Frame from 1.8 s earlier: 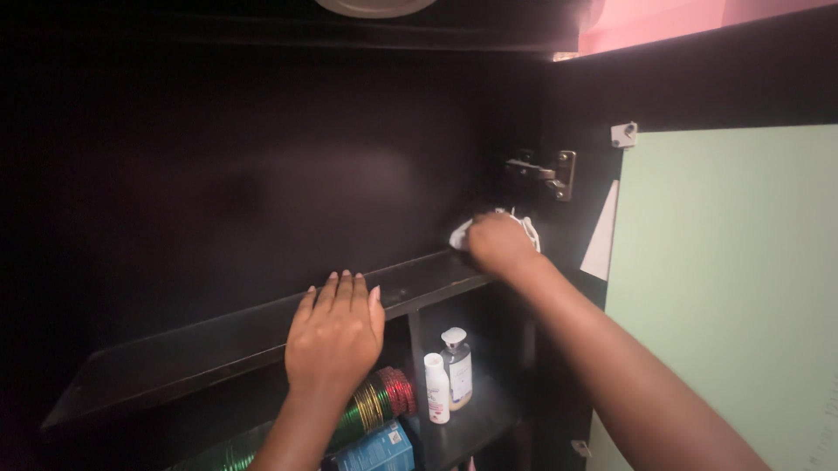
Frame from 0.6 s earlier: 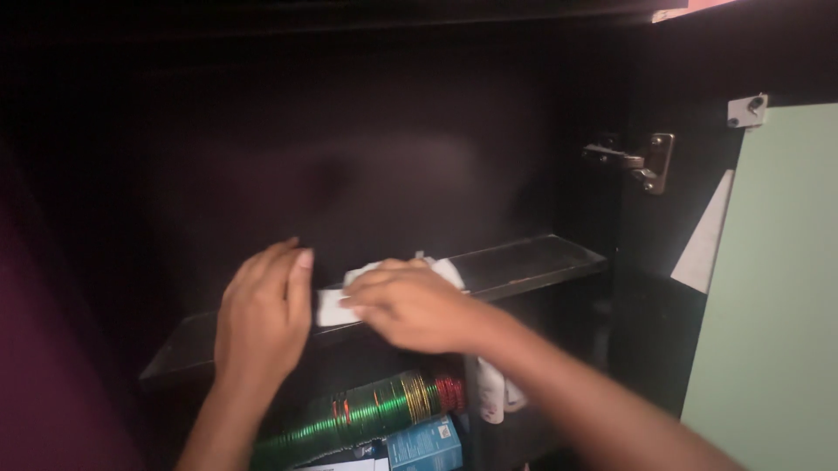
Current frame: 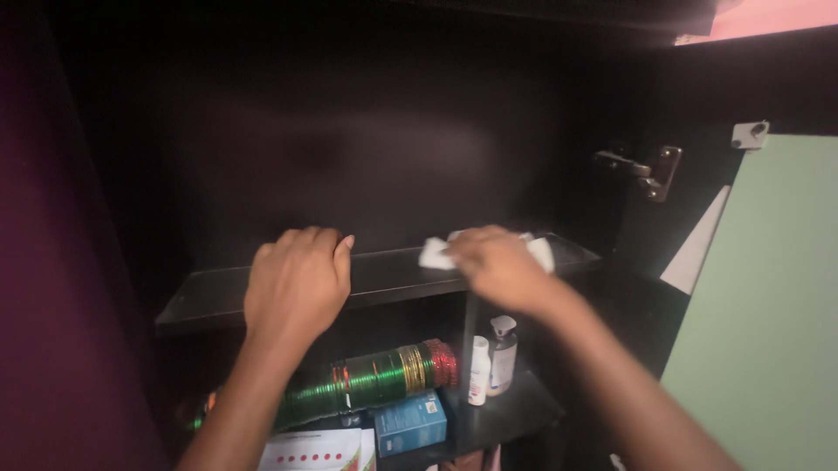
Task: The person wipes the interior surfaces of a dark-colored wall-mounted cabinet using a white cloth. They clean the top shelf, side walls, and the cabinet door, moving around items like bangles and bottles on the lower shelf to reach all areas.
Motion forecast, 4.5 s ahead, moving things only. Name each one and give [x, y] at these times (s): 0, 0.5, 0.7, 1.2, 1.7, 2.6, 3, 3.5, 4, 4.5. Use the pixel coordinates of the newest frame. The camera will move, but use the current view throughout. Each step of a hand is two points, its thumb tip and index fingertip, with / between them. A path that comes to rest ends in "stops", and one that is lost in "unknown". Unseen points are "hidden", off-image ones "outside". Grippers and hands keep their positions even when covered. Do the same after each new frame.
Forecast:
white cloth: [452, 251] [528, 241] [425, 258] [536, 237] [396, 267] [386, 264] [530, 236] [521, 225] [536, 226] [479, 332]
left hand: [346, 240]/[333, 251] [346, 239]/[336, 247] [358, 242]/[341, 218] [372, 290]/[338, 241] [367, 291]/[337, 249] [363, 294]/[344, 264] stops
right hand: [462, 257]/[451, 254] [532, 247]/[527, 245] [435, 273]/[424, 264] [543, 246]/[535, 240] [408, 288]/[392, 273] [388, 297]/[370, 276] [541, 242]/[527, 234] [536, 224]/[528, 215] [539, 233]/[548, 225] [502, 339]/[493, 322]

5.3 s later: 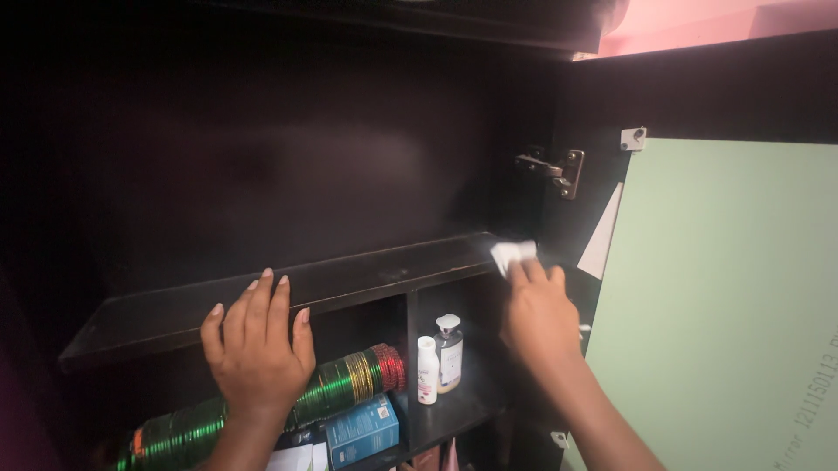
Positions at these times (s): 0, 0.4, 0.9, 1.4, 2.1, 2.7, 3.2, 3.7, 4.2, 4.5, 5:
white cloth: [517, 256] [498, 208] [511, 249] [448, 247] [284, 287] [164, 327] [63, 383] outside [64, 334] outside outside
left hand: [301, 310]/[281, 285] [297, 306]/[275, 283] [302, 309]/[280, 283] [303, 310]/[282, 283] [291, 321]/[273, 290] [121, 466]/[58, 431] outside outside outside outside outside
right hand: [516, 310]/[515, 274] [504, 244]/[497, 218] [504, 292]/[510, 272] [456, 256]/[455, 233] [296, 323]/[283, 286] [180, 375]/[165, 324] [92, 421]/[43, 399] outside [67, 433]/outside outside outside

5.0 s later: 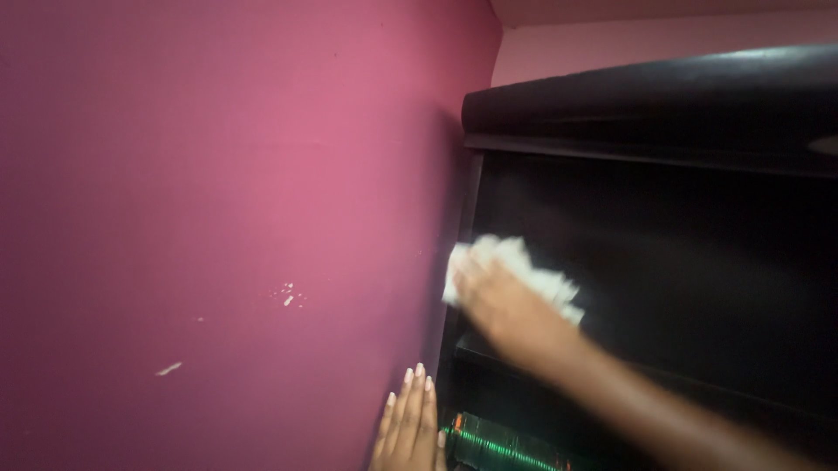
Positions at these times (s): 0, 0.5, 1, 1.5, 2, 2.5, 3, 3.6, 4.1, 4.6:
white cloth: [505, 268] [510, 264] [474, 390] [506, 211] [498, 278] [496, 302] [506, 172] [492, 280] [492, 283] [506, 208]
left hand: [436, 429]/[426, 385] [438, 438]/[431, 393] [472, 418]/[400, 357] [486, 238]/[495, 188] [491, 309]/[489, 261] [485, 336]/[484, 286] [500, 199]/[492, 149] [492, 308]/[481, 271] [490, 313]/[483, 269] [507, 240]/[499, 191]
right hand: [482, 311]/[457, 283] [494, 305]/[470, 273] [481, 384]/[472, 348] [530, 326]/[545, 273] [531, 329]/[550, 271] [536, 328]/[555, 271] [537, 326]/[554, 271] [536, 329]/[546, 278] stops

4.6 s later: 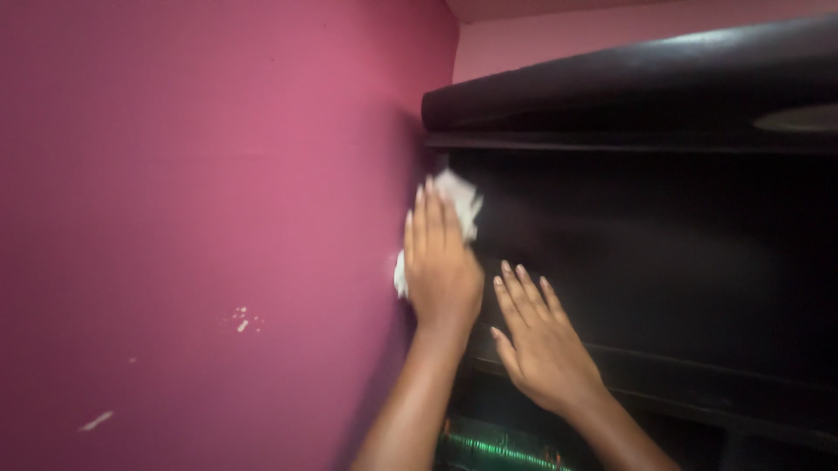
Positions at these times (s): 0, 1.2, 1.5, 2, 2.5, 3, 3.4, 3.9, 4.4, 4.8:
white cloth: [452, 212] [446, 334] [448, 394] outside outside [598, 470] [551, 393] [706, 436] [721, 439] [564, 397]
left hand: [456, 244]/[443, 196] [449, 362]/[436, 319] [449, 414]/[440, 375] outside outside outside/[563, 464] [497, 449]/[493, 406] [548, 425]/[515, 361] [541, 419]/[513, 363] [531, 421]/[515, 366]
right hand: [494, 331]/[500, 276] [505, 338]/[510, 290] [533, 331]/[525, 291] outside outside outside/[610, 466] [548, 441]/[550, 387] outside/[713, 438] outside/[703, 428] [564, 450]/[551, 393]

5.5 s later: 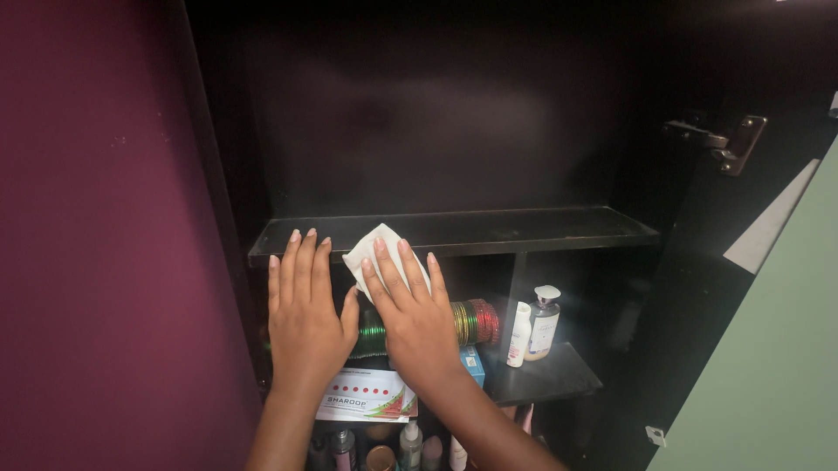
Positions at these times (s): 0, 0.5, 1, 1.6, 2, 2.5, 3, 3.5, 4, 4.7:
white cloth: [381, 259] [398, 262] [402, 263] [395, 259] [379, 260] [485, 255] [624, 250] [515, 243] [493, 247] [508, 249]
right hand: [391, 307]/[366, 259] [404, 309]/[384, 263] [410, 310]/[389, 264] [401, 304]/[370, 257] [389, 304]/[355, 258] [468, 307]/[463, 248] [609, 291]/[621, 234] [501, 298]/[498, 237] [497, 300]/[476, 243] [501, 304]/[494, 246]

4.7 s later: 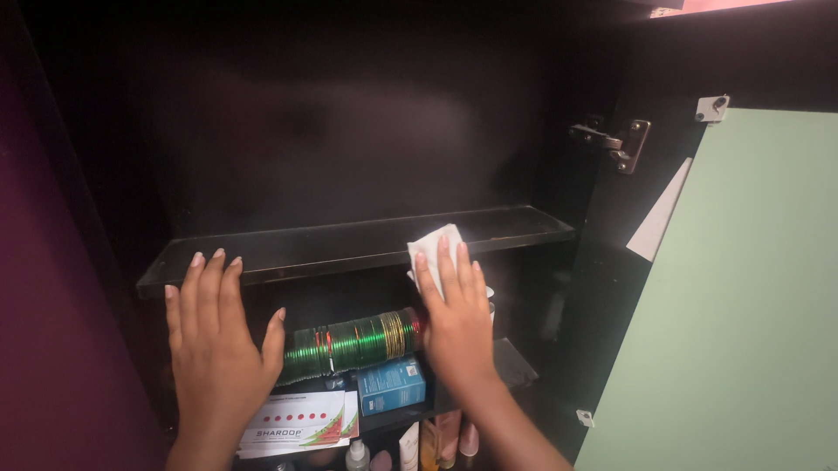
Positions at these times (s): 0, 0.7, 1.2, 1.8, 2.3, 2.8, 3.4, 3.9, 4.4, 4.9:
white cloth: [436, 255] [538, 241] [326, 260] [493, 247] [490, 278] [533, 295] [523, 225] [527, 225] [537, 243] [556, 258]
right hand: [433, 311]/[421, 253] [524, 282]/[539, 227] [324, 312]/[302, 257] [491, 286]/[494, 232] [501, 296]/[514, 256] [550, 337]/[553, 285] [541, 241]/[524, 220] [544, 249]/[527, 222] [553, 280]/[538, 234] [571, 305]/[566, 250]

